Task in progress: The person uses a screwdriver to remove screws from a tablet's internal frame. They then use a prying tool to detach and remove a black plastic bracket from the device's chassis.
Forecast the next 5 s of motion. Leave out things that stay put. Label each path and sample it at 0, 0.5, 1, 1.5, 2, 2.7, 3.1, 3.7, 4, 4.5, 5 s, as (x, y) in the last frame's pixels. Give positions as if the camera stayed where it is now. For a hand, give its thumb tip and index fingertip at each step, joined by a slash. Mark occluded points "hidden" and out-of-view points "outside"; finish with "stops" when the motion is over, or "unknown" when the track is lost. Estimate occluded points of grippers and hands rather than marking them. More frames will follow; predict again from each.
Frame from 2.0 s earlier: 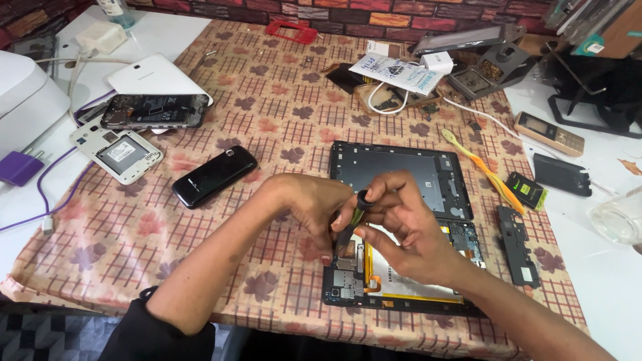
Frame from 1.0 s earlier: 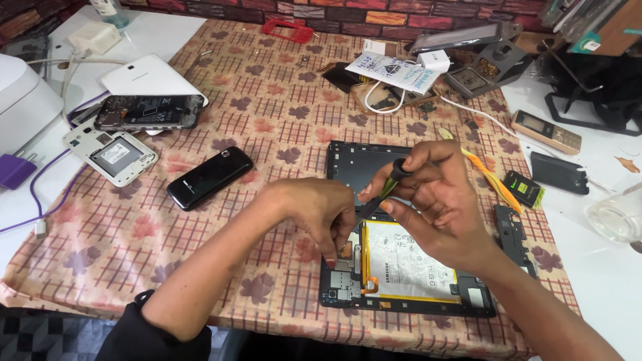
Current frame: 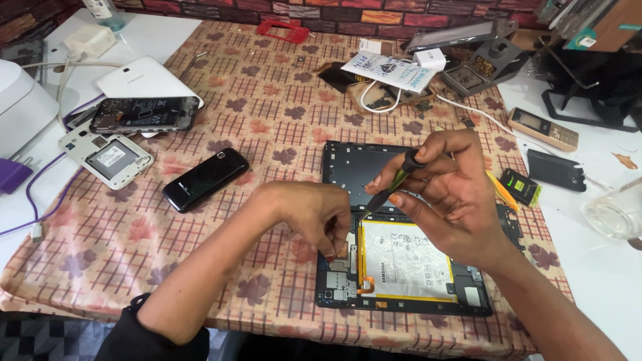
black and green screwdriver: (394, 185) (393, 185) (429, 164) (428, 171) (379, 231) (369, 244) (368, 260) (363, 281) (375, 274) (368, 280) (367, 280)
left hand: (325, 256)/(333, 251) (322, 255)/(328, 250) (363, 193)/(362, 187) (340, 231)/(356, 211) (310, 255)/(343, 223) (343, 280)/(351, 274) (334, 282)/(347, 258) (336, 278)/(347, 257) (337, 280)/(341, 254) (342, 286)/(361, 274) (344, 289)/(361, 272)
right hand: (396, 198)/(426, 161) (397, 200)/(423, 162) (430, 173)/(476, 132) (420, 184)/(415, 156) (360, 255)/(361, 237) (367, 253)/(378, 211) (367, 271)/(379, 237) (363, 308)/(369, 283) (367, 297)/(378, 266) (370, 297)/(378, 270) (373, 289)/(364, 266)

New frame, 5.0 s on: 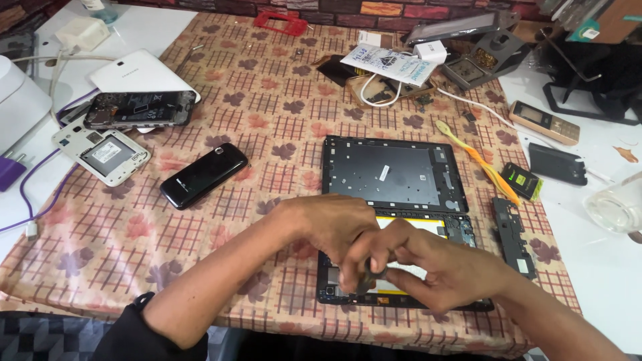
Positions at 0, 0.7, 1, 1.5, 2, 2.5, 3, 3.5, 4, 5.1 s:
black and green screwdriver: (369, 277) (365, 270) (369, 259) (366, 267) (377, 249) (425, 169) (373, 242) (369, 238) (377, 223) (510, 125)
small metal shield plate: (336, 282) (336, 282) (336, 282) (336, 282) (336, 282) (336, 282) (336, 282) (336, 282) (338, 303) (469, 158)
left hand: (345, 285)/(363, 268) (341, 276)/(351, 267) (349, 286)/(358, 273) (344, 282)/(354, 275) (355, 294)/(363, 279) (371, 180)/(381, 166) (326, 250)/(345, 227) (322, 254)/(340, 225) (322, 253)/(341, 228) (330, 278)/(360, 207)
right hand: (375, 285)/(367, 263) (381, 293)/(376, 261) (384, 274)/(382, 242) (382, 281)/(381, 254) (390, 264)/(395, 233) (427, 178)/(467, 143) (349, 254)/(336, 211) (354, 256)/(349, 220) (358, 255)/(345, 211) (500, 142)/(488, 114)

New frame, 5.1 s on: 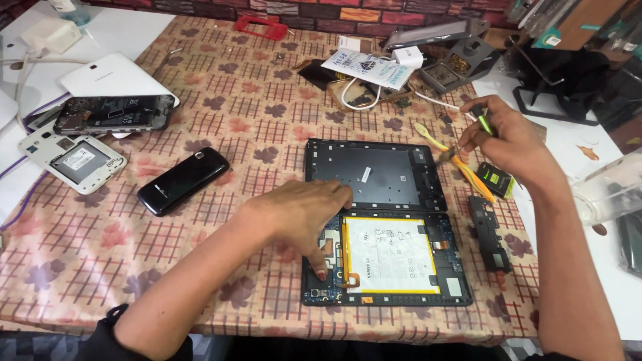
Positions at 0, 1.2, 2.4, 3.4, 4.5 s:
black and green screwdriver: (483, 122) (359, 251) (344, 236) (342, 263) (338, 269)
small metal shield plate: (446, 155) (463, 152) stops
right hand: (475, 139)/(463, 112) (362, 258)/(346, 254) (343, 250)/(336, 235) (360, 265)/(340, 261) (350, 278)/(348, 258)

